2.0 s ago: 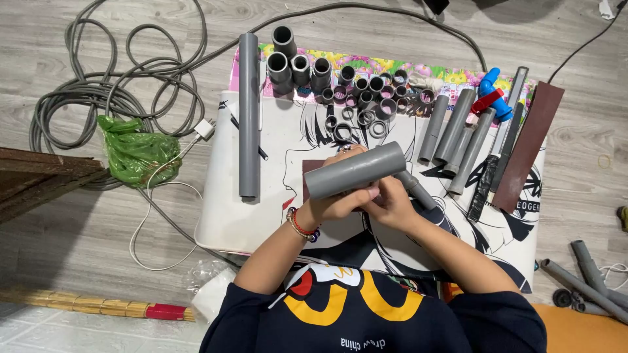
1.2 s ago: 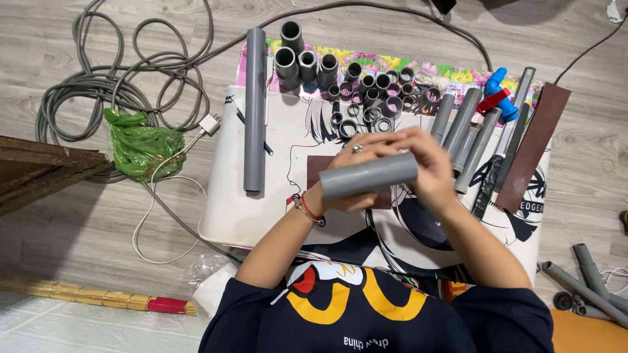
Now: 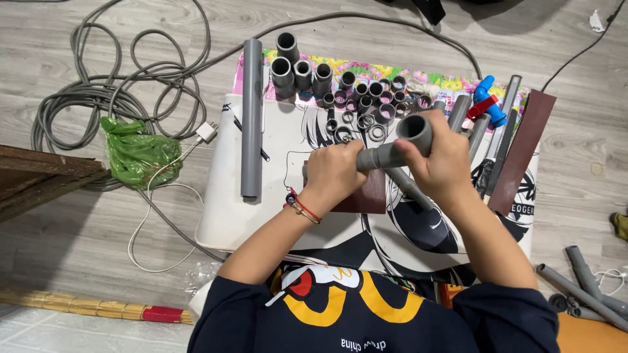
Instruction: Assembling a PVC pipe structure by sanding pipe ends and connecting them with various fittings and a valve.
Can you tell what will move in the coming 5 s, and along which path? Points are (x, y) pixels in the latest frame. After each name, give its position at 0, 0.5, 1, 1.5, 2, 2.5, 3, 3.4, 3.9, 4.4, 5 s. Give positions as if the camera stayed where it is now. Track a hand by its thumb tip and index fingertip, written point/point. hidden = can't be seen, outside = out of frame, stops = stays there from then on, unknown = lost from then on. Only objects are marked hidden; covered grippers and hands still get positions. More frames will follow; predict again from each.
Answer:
gray T-shaped PVC pipe piece: (391, 155) (393, 181) (394, 199) (393, 194) (386, 203) (341, 144) (343, 121) (352, 129) (312, 125) (239, 138) (338, 139)
short gray pipe with angled end: (408, 188) (408, 188) (408, 188) (408, 188) (408, 188) (408, 188) (407, 177) (505, 165) (485, 171) stops
gray PVC reducer fitting: (323, 80) (323, 80) (323, 80) (323, 80) (323, 80) (323, 80) (323, 80) (323, 80) (323, 80) (321, 78) (421, 113)
left hand: (352, 167)/(355, 154) (350, 201)/(350, 195) (354, 202)/(350, 197) (360, 205)/(354, 189) (340, 209)/(345, 192) (338, 171)/(329, 163) (339, 170)/(328, 158) (348, 176)/(338, 164) (331, 163)/(315, 161) (279, 154)/(268, 150) (344, 180)/(332, 171)
right hand: (390, 144)/(411, 122) (442, 210)/(434, 156) (390, 224)/(410, 201) (401, 209)/(406, 186) (391, 211)/(401, 206) (390, 167)/(407, 129) (422, 200)/(425, 187) (497, 182)/(506, 189) (460, 145)/(469, 139) (317, 103)/(317, 49) (415, 133)/(428, 102)

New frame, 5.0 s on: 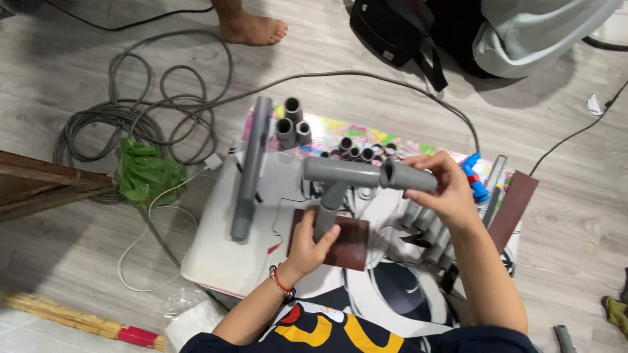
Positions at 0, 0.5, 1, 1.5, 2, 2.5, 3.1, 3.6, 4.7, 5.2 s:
gray T-shaped PVC pipe piece: (336, 188) (319, 193) (238, 168) (270, 190) (291, 166) (363, 189) (364, 231) (187, 187) (122, 209) (155, 165)
gray PVC reducer fitting: (409, 177) (416, 182) (335, 118) (326, 133) stops
gray PVC reducer fitting: (293, 109) (293, 109) (293, 109) (288, 86) (353, 101) (431, 200) (409, 247) (230, 171) (145, 178) (177, 124)
long gray PVC pipe: (251, 169) (251, 169) (251, 169) (251, 169) (251, 169) (251, 169) (251, 169) (251, 169) (251, 169) (270, 170)
left hand: (337, 227)/(327, 216) (330, 230)/(321, 222) (281, 164)/(275, 158) (302, 177)/(307, 178) (309, 178)/(310, 184) (344, 221)/(344, 211) (337, 265)/(340, 247) (208, 221)/(202, 212) (160, 233)/(163, 225) (186, 185)/(198, 181)
right hand: (405, 192)/(418, 167) (414, 196)/(428, 174) (335, 132)/(330, 107) (305, 115)/(282, 87) (381, 124)/(385, 97) (438, 220)/(451, 197) (422, 253)/(416, 241) (535, 255)/(537, 263) (508, 243)/(517, 232) (266, 209)/(277, 169)

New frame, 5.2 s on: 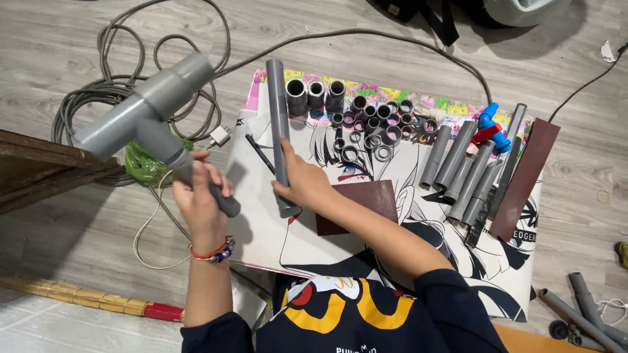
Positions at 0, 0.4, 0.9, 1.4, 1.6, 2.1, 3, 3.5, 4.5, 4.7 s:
gray T-shaped PVC pipe piece: (157, 139) (128, 158) (211, 159) (233, 157) (261, 168) (236, 163) (253, 188) (239, 169) (276, 191) (285, 193)
gray PVC reducer fitting: (177, 83) (108, 100) (196, 103) (224, 101) (249, 108) (236, 99) (211, 154) (221, 132) (250, 143) (268, 141)
long gray PVC pipe: (281, 137) (330, 205) (420, 203) (419, 211) (410, 211) (388, 219) (384, 203) (380, 207) stops
gray PVC reducer fitting: (296, 97) (296, 97) (296, 97) (296, 97) (296, 97) (296, 97) (296, 97) (296, 97) (379, 194) (388, 210)
left hand: (192, 160)/(204, 155) (166, 162)/(188, 151) (247, 165)/(265, 156) (270, 170)/(286, 160) (304, 181)/(312, 167) (285, 184)/(309, 170) (298, 176)/(288, 169) (282, 170)/(276, 160) (331, 196)/(323, 182) (342, 210)/(338, 193)
right hand: (277, 182)/(285, 140) (392, 241)/(367, 215) (456, 223)/(466, 199) (454, 229)/(458, 206) (447, 233)/(447, 209) (426, 247)/(418, 229) (428, 221)/(428, 200) (357, 139)/(355, 136) (384, 204)/(394, 185) (395, 198)/(385, 198)

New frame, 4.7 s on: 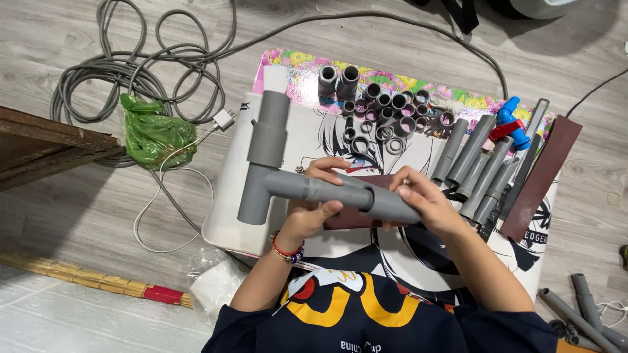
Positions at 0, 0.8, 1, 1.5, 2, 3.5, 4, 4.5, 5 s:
gray T-shaped PVC pipe piece: (286, 185) (266, 196) (280, 199) (294, 206) (274, 236) (154, 194) (175, 185) (182, 187) (205, 189)
gray PVC reducer fitting: (270, 129) (233, 144) (246, 151) (259, 162) (229, 188) (145, 160) (184, 152) (174, 125) (200, 125)
long gray PVC pipe: (348, 180) (348, 180) (348, 180) (348, 180) (348, 180) (406, 201) (428, 216) (411, 243) (407, 253)
gray PVC reducer fitting: (392, 205) (430, 180) (434, 178) (439, 187) (423, 199) (293, 189) (314, 200) (333, 223) (333, 229)
left hand: (346, 205)/(342, 186) (327, 200)/(312, 184) (339, 201)/(323, 186) (359, 208)/(339, 194) (346, 226)/(318, 211) (178, 176)/(183, 190) (199, 171)/(204, 186) (225, 204)/(223, 205) (243, 213)/(240, 212)
right hand: (401, 193)/(390, 192) (437, 192)/(424, 159) (448, 187)/(418, 167) (436, 190)/(417, 176) (455, 240)/(458, 158) (408, 215)/(413, 188) (433, 220)/(436, 198) (420, 255)/(419, 229) (422, 277)/(413, 251)

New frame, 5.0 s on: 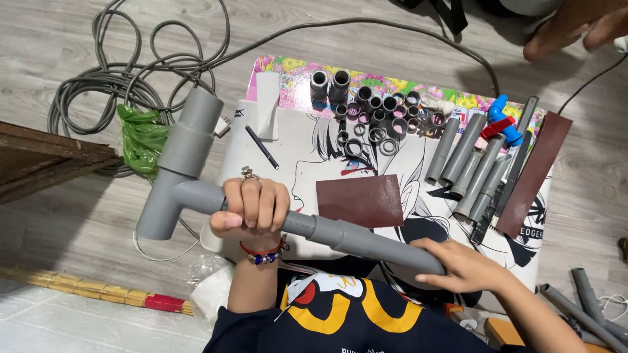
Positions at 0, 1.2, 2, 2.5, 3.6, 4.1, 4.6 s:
gray T-shaped PVC pipe piece: (199, 196) (316, 201) (362, 230) (343, 220) (357, 223) stops
gray PVC reducer fitting: (192, 133) (304, 152) (356, 186) (325, 176) (340, 189) stops
long gray PVC pipe: (404, 254) (516, 242) (566, 247) (541, 232) (520, 251) stops
gray PVC reducer fitting: (329, 232) (424, 224) (479, 240) (442, 227) (447, 241) stops
left hand: (237, 218)/(235, 218) (359, 205)/(346, 202) (316, 210)/(310, 172) (335, 192)/(340, 185) (354, 208)/(344, 176) stops
right hand: (421, 277)/(412, 251) (511, 241)/(517, 231) (553, 231)/(559, 236) (541, 236)/(542, 223) (509, 253)/(522, 214) (475, 116)/(488, 109) (465, 123)/(483, 115)

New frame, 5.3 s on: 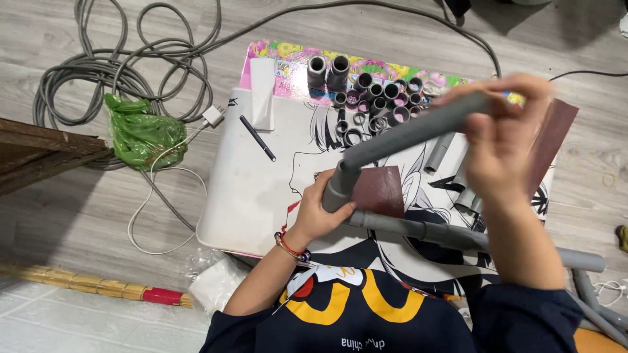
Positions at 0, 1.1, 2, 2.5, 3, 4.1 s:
gray T-shaped PVC pipe piece: (357, 218) (362, 222) (361, 214) (357, 213) (359, 212) (344, 216)
long gray PVC pipe: (535, 254) (522, 250) (537, 256) (527, 255) (531, 265) (532, 263)
medium gray PVC pipe: (417, 130) (372, 134) (386, 118) (379, 114) (388, 114) (356, 121)
left hand: (353, 207)/(345, 172) (358, 209)/(350, 180) (374, 144)/(383, 120) (424, 87)/(400, 94) (421, 104)/(405, 103) (314, 74)/(316, 50)
right hand: (470, 114)/(498, 87) (383, 112)/(362, 84) (386, 90)/(362, 81) (361, 224)/(377, 208) (359, 222)/(378, 208) (350, 227)/(356, 207)

